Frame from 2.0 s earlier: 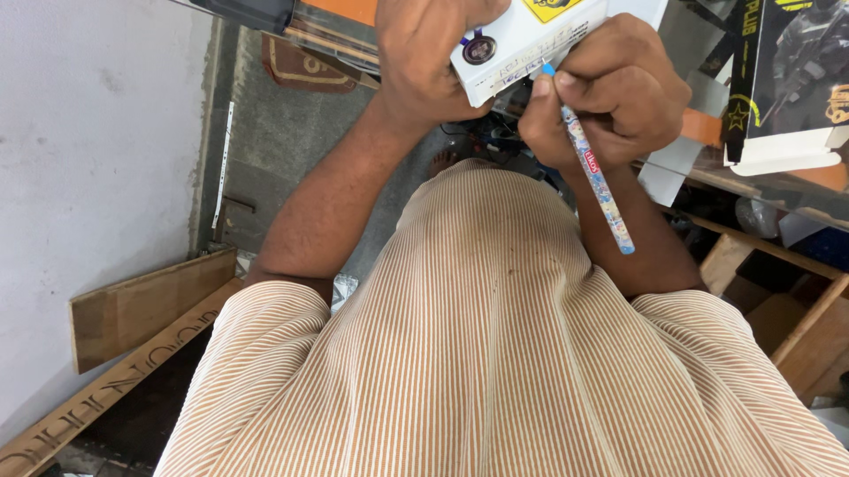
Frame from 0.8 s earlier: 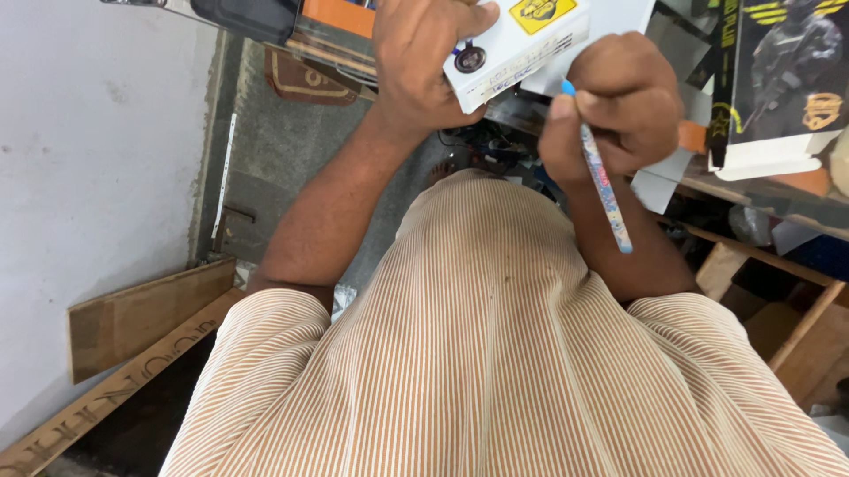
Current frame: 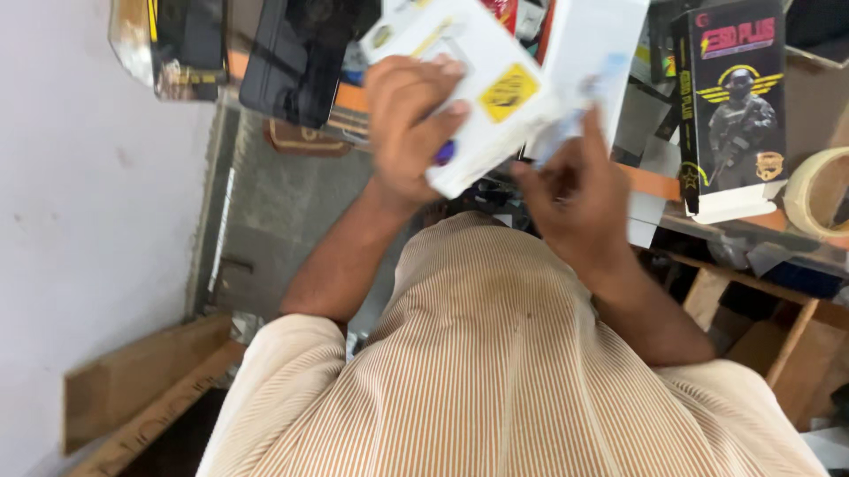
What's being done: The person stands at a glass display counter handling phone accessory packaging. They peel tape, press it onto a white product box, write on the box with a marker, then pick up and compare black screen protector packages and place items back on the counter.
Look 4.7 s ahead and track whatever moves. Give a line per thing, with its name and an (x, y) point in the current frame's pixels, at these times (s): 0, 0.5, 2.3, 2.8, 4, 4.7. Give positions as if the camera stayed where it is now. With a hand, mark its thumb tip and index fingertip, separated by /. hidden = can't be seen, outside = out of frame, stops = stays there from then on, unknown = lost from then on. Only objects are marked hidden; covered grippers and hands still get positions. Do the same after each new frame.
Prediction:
white product box with yellow label: (464, 90) (434, 81) hidden hidden hidden hidden
blue patterned marker pen: (584, 106) hidden (456, 62) stops
left hand: (486, 130)/(456, 104) (444, 129)/(426, 107) (524, 322)/(567, 270) (550, 270)/(544, 264) (534, 193)/(526, 168) (528, 201)/(545, 149)
right hand: (518, 169)/(590, 93) (515, 137)/(556, 49) outside (546, 342)/(552, 328) (529, 191)/(566, 123) (677, 185)/(829, 148)

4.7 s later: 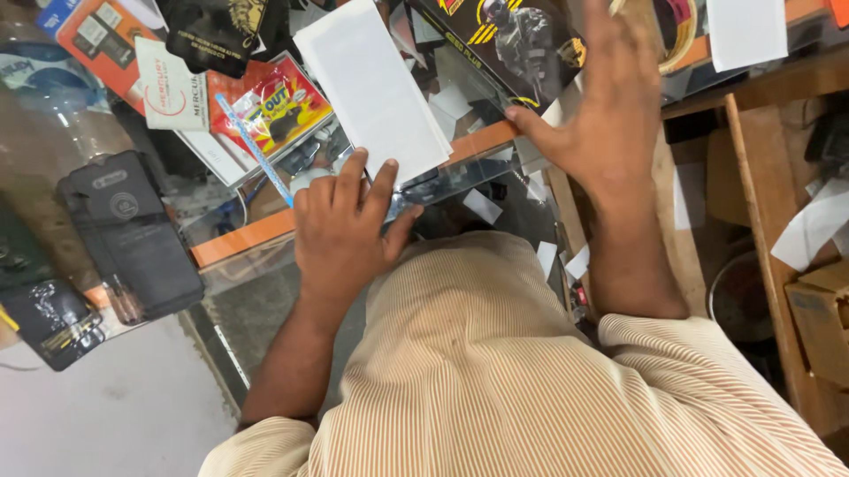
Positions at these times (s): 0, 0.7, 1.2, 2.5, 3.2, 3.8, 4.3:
black ESD Plus box with soldier picture: (517, 46) (525, 201) (395, 67) (519, 68) stops
screen protector in white translucent sleeve: hidden hidden (551, 123) (497, 225) (486, 236) (479, 236) (447, 239)
left hand: (414, 210)/(390, 165) (500, 251)/(493, 110) (514, 88)/(549, 17) (479, 230)/(475, 240) (461, 223)/(447, 197) (443, 214)/(424, 210) (395, 231)/(384, 229)
right hand: (513, 112)/(583, 12) (518, 307)/(608, 97) (625, 75)/(537, 55) (498, 209)/(491, 205) (491, 247)/(484, 230) (483, 248)/(473, 232) (477, 249)/(466, 235)

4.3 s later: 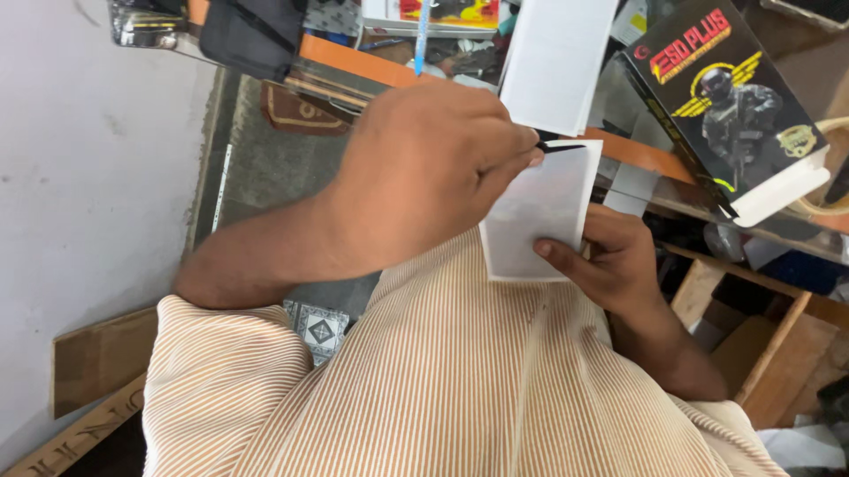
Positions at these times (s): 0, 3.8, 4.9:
right hand: (541, 246)/(541, 227) (551, 257)/(549, 235) (552, 229)/(537, 219)

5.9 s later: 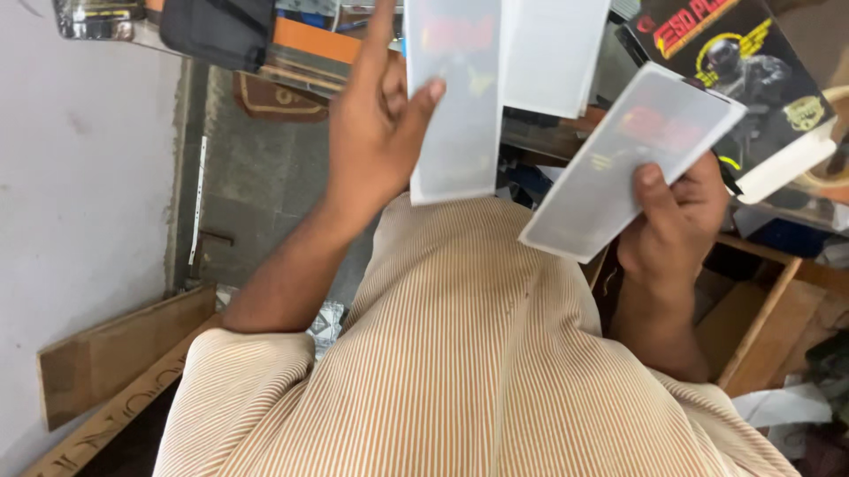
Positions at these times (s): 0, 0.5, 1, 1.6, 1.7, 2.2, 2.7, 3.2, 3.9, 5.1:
screen protector in white translucent sleeve: (455, 93) (444, 45) stops
screen protector in white translucent sleeve: (631, 162) (565, 205) (561, 210) (551, 209) (551, 210) (551, 214) (554, 159) (487, 193) (348, 148) (334, 128)
bunch of black screen protectors: (96, 19) (96, 19) (96, 19) (96, 19) (96, 19) (96, 19) (96, 19) (96, 19) (96, 19) outside
left hand: (434, 83)/outside (536, 202)/(522, 205) (541, 164)/(531, 163) outside outside/(445, 5) (541, 89)/(515, 39) (531, 182)/(510, 30) (451, 173)/(451, 127) (176, 25)/outside (115, 9)/outside
right hand: (656, 167)/(651, 141) (588, 196)/(578, 179) (564, 228)/(562, 212) (559, 222)/(560, 203) (558, 223)/(559, 204) (573, 202)/(565, 194) (581, 143)/(568, 133) (507, 153)/(501, 148) (349, 149)/(364, 127) (333, 138)/(352, 116)

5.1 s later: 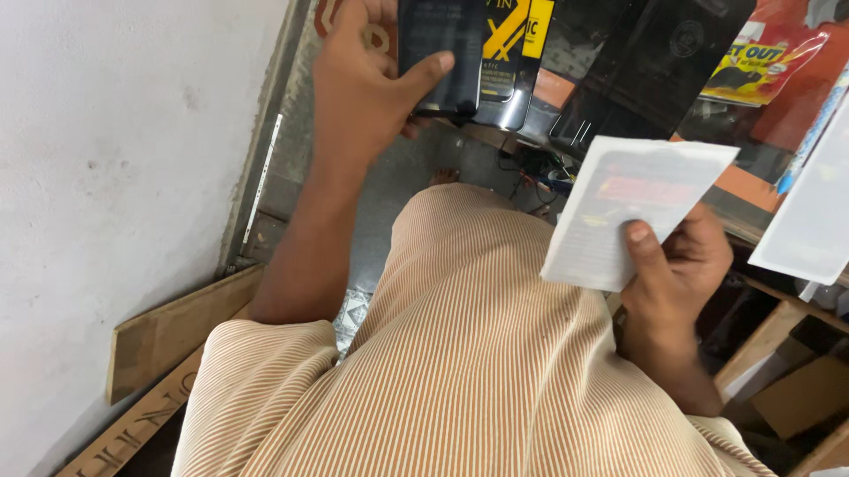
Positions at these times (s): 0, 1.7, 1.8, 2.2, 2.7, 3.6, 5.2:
screen protector in white translucent sleeve: (812, 199) (812, 199) (812, 199) (812, 199) (812, 199) outside outside
screen protector in white translucent sleeve: (630, 212) (629, 245) (659, 240) (685, 199) (563, 248) (663, 218) hidden
bunch of black screen protectors: (451, 56) hidden (394, 45) (636, 257) (583, 282) (704, 271) outside
right hand: (639, 226)/(648, 202) (643, 257)/(648, 240) (667, 256)/(681, 230) (644, 259)/(665, 215) (543, 313)/(557, 276) (805, 310)/(830, 313) outside

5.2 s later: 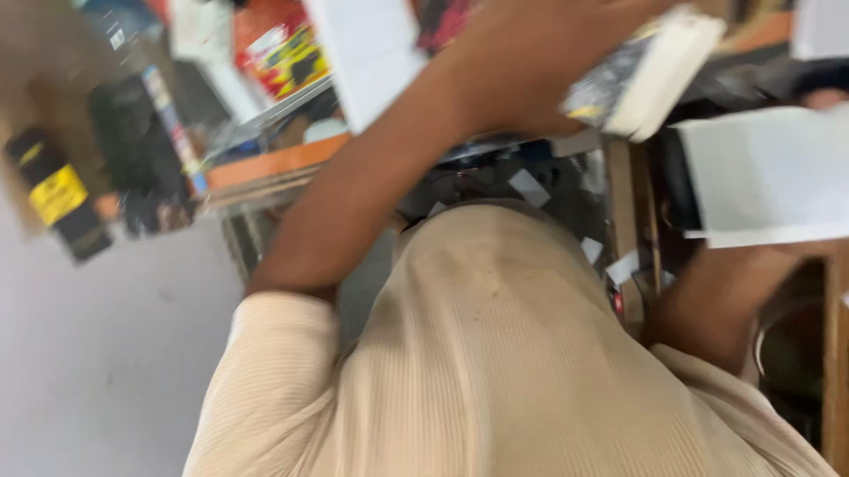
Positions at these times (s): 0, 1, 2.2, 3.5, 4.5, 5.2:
black ESD Plus box with soldier picture: (610, 73) (536, 203) (364, 218) hidden hidden hidden
screen protector in white translucent sleeve: (769, 176) (721, 231) hidden hidden hidden hidden
left hand: (579, 125)/(650, 9) (543, 284)/(572, 160) (389, 261)/(309, 186) unknown
right hand: outside (824, 189)/outside (461, 203)/(480, 84) (349, 247)/(348, 190) (243, 251)/(219, 205) (222, 232)/(212, 203)

